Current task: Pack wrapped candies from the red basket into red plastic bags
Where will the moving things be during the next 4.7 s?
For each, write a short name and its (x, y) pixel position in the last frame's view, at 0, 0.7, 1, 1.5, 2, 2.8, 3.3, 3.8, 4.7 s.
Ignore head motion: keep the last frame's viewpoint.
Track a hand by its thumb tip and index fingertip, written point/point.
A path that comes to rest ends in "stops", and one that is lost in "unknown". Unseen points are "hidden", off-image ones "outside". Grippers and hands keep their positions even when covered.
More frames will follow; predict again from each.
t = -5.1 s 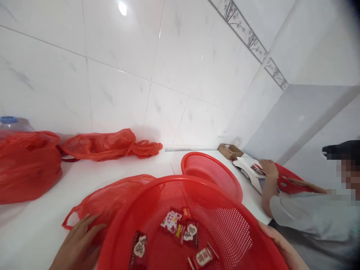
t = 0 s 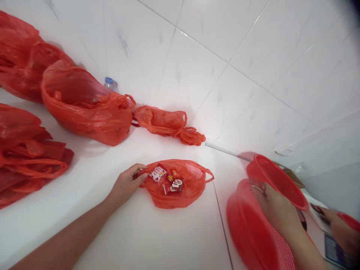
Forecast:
red plastic bag: (175, 184) (174, 184) (176, 184) (175, 184) (187, 176) (188, 183) (182, 183) (177, 184) (173, 183)
handful of assorted wrapped candies: (168, 180) (168, 180) (168, 180) (168, 180) (188, 178) hidden hidden hidden hidden
dark red wrapped candy: (259, 188) (190, 178) (190, 178) (190, 178) hidden hidden hidden hidden hidden
left hand: (147, 174)/(147, 171) (147, 175)/(147, 171) (147, 175)/(147, 171) (144, 178)/(133, 164) (169, 157)/(164, 139) (159, 116)/(153, 95) (129, 161)/(126, 134) (166, 186)/(169, 176) (162, 165)/(167, 162)
right hand: (251, 192)/(256, 198) (199, 196)/(197, 192) (212, 220)/(208, 215) (206, 186)/(216, 177) (208, 183)/(207, 178) (247, 165)/(248, 167) (247, 202)/(241, 186) (196, 183)/(191, 169) (189, 176)/(184, 171)

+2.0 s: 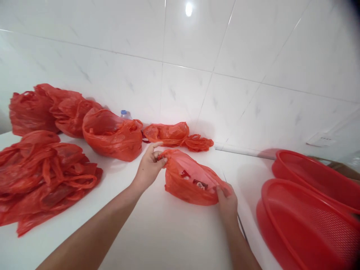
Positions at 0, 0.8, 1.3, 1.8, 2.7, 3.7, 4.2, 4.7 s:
red plastic bag: (192, 180) (180, 180) (180, 184) (178, 186) (179, 187) (181, 191) stops
left hand: (169, 162)/(164, 148) (149, 130)/(143, 117) (134, 167)/(132, 148) (167, 188)/(171, 179) (169, 172)/(174, 169) (169, 176)/(171, 172) (165, 175)/(168, 172) (168, 173)/(169, 169)
right hand: (217, 186)/(218, 182) (243, 160)/(245, 162) (251, 199)/(247, 184) (196, 184)/(194, 172) (193, 179)/(190, 176) (195, 178)/(191, 176) unknown

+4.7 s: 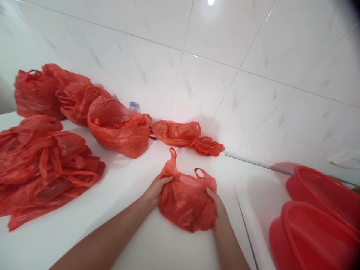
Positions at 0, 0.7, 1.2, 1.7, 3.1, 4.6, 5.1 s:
red plastic bag: (187, 201) (189, 203) (189, 204) (189, 205) (190, 209) (188, 212) (195, 201)
left hand: (174, 178)/(176, 173) (173, 179)/(178, 174) (172, 176)/(175, 176) (175, 174)/(179, 178) (189, 200)/(186, 173) (181, 194)/(183, 194) (168, 178)/(167, 182)
right hand: (207, 187)/(201, 181) (210, 187)/(211, 189) (218, 184)/(211, 193) unknown

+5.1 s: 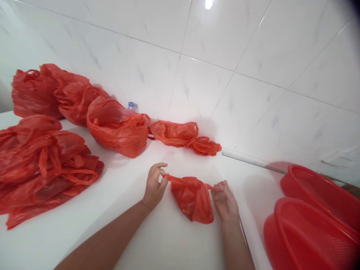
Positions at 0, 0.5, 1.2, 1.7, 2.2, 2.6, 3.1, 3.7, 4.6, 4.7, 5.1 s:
left hand: (166, 177)/(165, 180) (161, 171)/(161, 173) (167, 176)/(169, 171) (168, 178)/(170, 175) (165, 177)/(168, 174) (170, 181)/(173, 171) (187, 202)/(190, 180) (184, 199)/(190, 186) (179, 192)/(188, 191) stops
right hand: (223, 185)/(225, 184) (225, 186)/(227, 184) (217, 187)/(215, 177) (212, 187)/(209, 187) (213, 186)/(212, 188) (212, 186)/(210, 187) (199, 192)/(197, 188) (199, 193)/(197, 188) (197, 193)/(197, 188) (199, 192)/(199, 183) (190, 200)/(189, 182)

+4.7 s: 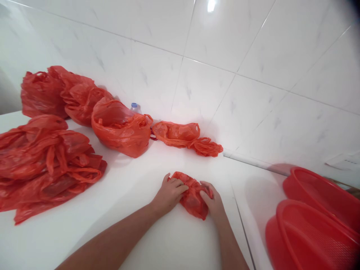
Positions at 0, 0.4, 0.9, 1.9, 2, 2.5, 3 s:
left hand: (181, 192)/(188, 191) (182, 194)/(187, 192) (183, 192)/(188, 191) (188, 205)/(191, 183) (190, 208)/(190, 184) (187, 198)/(190, 191) (186, 197)/(186, 193)
right hand: (200, 193)/(200, 183) (191, 200)/(191, 183) (193, 196)/(189, 190) (190, 201)/(189, 185) (187, 203)/(189, 183) (191, 197)/(186, 191) (193, 198)/(187, 191)

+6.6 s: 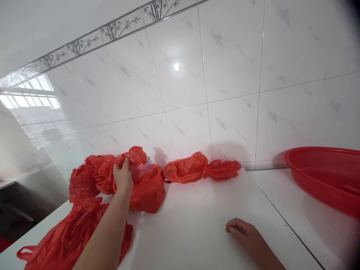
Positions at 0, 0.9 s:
crumpled red plastic bag: (133, 157) (208, 211)
left hand: (126, 158)/(126, 156) (182, 213)/(177, 210)
right hand: (231, 226)/(229, 232) (247, 215)/(249, 221)

